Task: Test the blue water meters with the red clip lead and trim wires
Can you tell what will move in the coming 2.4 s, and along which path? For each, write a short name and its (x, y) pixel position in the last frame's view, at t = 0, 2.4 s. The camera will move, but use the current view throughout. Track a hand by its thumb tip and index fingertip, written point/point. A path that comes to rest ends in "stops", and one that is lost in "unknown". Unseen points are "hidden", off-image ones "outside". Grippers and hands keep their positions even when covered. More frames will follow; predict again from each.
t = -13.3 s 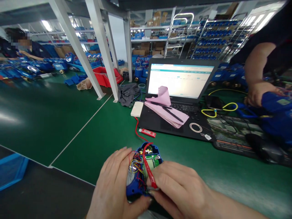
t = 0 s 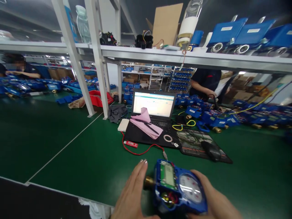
left hand: outside/(144, 166) (87, 138)/(77, 128)

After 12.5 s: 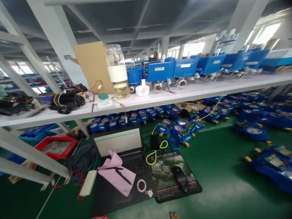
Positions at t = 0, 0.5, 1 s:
black laptop: (121, 159) (121, 157) (123, 178)

